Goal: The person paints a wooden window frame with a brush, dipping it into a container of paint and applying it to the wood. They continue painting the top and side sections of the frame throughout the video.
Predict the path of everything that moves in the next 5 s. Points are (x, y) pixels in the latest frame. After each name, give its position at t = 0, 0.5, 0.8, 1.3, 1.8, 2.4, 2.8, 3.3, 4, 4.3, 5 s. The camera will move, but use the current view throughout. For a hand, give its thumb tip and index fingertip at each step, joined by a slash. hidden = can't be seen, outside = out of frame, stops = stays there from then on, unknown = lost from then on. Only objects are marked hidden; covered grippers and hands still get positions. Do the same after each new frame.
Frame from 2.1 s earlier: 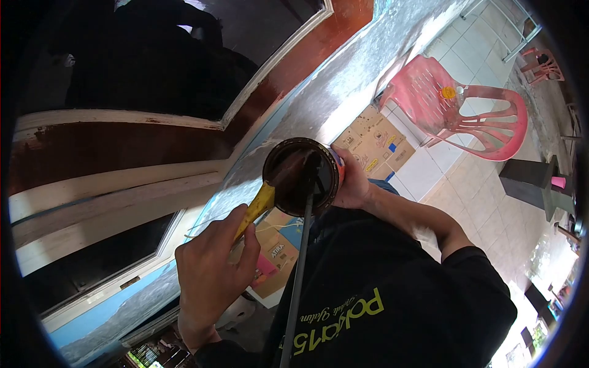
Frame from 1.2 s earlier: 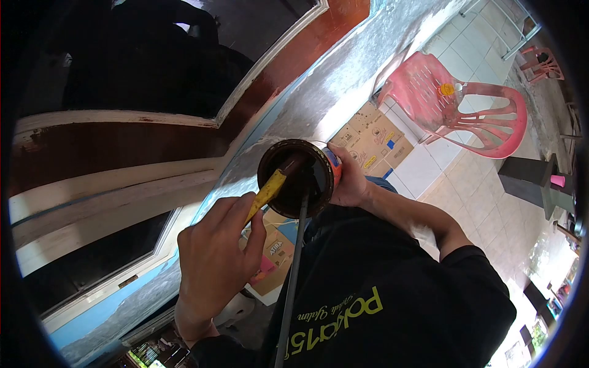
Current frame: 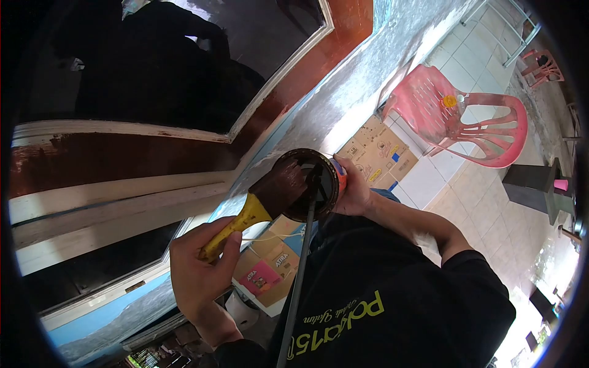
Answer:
yellow-handled paintbrush: (252, 212) (204, 224) (115, 248) hidden hidden hidden (29, 242) (31, 240) (41, 256) (35, 241) (38, 242)
left hand: (238, 235)/(232, 217) (190, 249)/(186, 231) (114, 277)/(105, 256) unknown

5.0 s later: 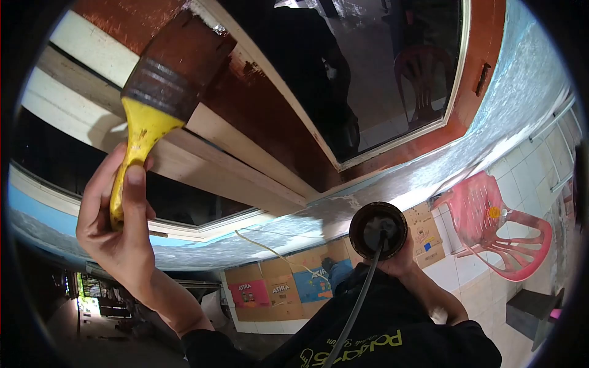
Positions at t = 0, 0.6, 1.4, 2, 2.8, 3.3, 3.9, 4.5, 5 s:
yellow-handled paintbrush: (150, 119) (152, 116) (157, 113) (157, 134) (152, 143) (161, 132) (161, 156) (172, 126) (172, 133)
left hand: (132, 169)/(120, 143) (134, 167)/(120, 141) (137, 164)/(126, 138) (139, 178)/(129, 154) (139, 182)/(127, 162) (144, 179)/(133, 158) (149, 194)/(138, 175) (153, 173)/(138, 149) (158, 175)/(141, 155)

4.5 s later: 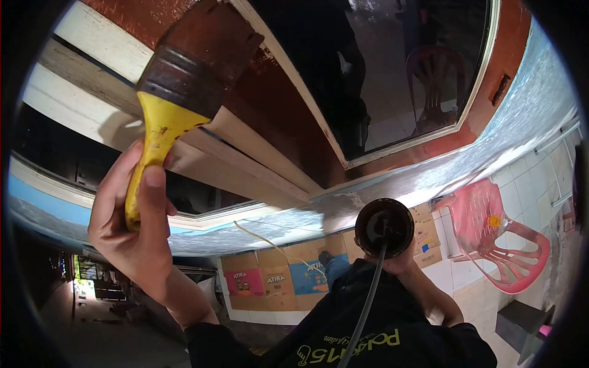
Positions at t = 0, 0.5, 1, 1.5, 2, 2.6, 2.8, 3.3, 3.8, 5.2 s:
yellow-handled paintbrush: (170, 116) (171, 123) (170, 130) (180, 121) (175, 138) (190, 128) (183, 138) (178, 146) (172, 141) (167, 139)
left hand: (147, 169)/(133, 141) (153, 171)/(136, 147) (154, 178)/(140, 153) (163, 170)/(145, 146) (160, 182)/(145, 158) (170, 181)/(154, 158) (171, 186)/(156, 161) (168, 188)/(152, 165) (158, 190)/(142, 165) (153, 186)/(138, 163)

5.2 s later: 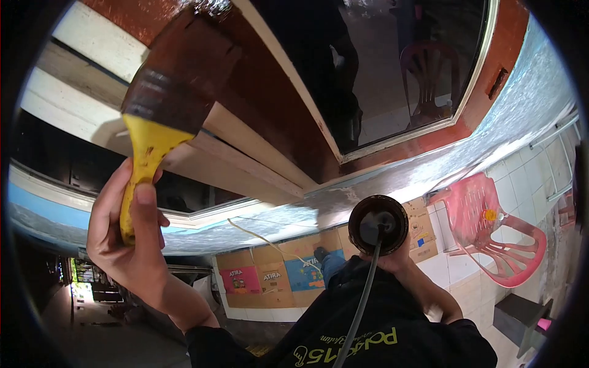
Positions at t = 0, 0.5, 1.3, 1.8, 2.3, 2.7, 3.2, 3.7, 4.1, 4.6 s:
yellow-handled paintbrush: (155, 134) (168, 138) (168, 133) (157, 145) (141, 135) (126, 117) (124, 121) (146, 143) (144, 150) (142, 160)
left hand: (141, 184)/(126, 160) (153, 183)/(137, 162) (155, 179)/(139, 153) (140, 188)/(127, 166) (122, 181)/(114, 156) (109, 171)/(99, 144) (113, 174)/(99, 150) (135, 191)/(118, 168) (135, 193)/(120, 172) (134, 198)/(119, 177)

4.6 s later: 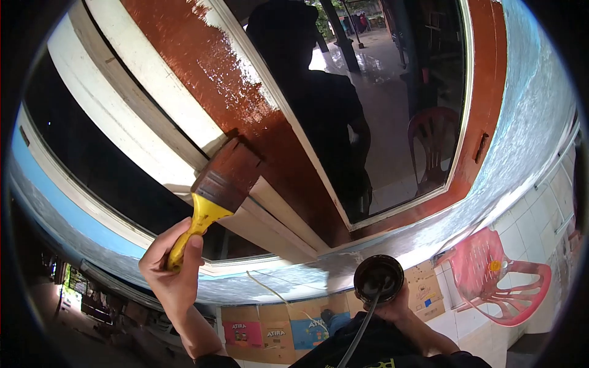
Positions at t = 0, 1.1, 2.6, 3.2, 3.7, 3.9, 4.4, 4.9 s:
yellow-handled paintbrush: (209, 210) (214, 209) (197, 162) (202, 158) (203, 157) (201, 157) (197, 159) (183, 155)
left hand: (198, 235)/(187, 217) (200, 240)/(190, 222) (176, 200)/(167, 177) (185, 194)/(173, 170) (184, 192)/(172, 169) (181, 193)/(169, 172) (181, 199)/(167, 174) (165, 193)/(154, 170)

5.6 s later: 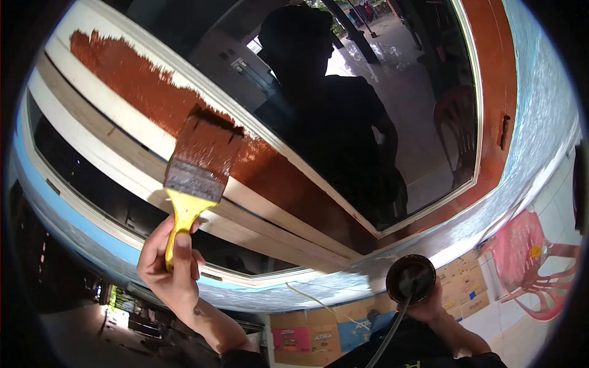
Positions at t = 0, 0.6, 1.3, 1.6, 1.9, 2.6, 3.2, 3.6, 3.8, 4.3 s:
yellow-handled paintbrush: (189, 204) (195, 198) (179, 191) (177, 186) (171, 188) (179, 197) (183, 195) (184, 204) (181, 208) (185, 192)
left hand: (183, 233)/(173, 214) (186, 230)/(174, 210) (175, 225)/(163, 206) (168, 221)/(158, 201) (165, 223)/(154, 203) (172, 228)/(162, 208) (173, 229)/(165, 210) (175, 237)/(168, 219) (172, 237)/(165, 221) (173, 227)/(167, 208)

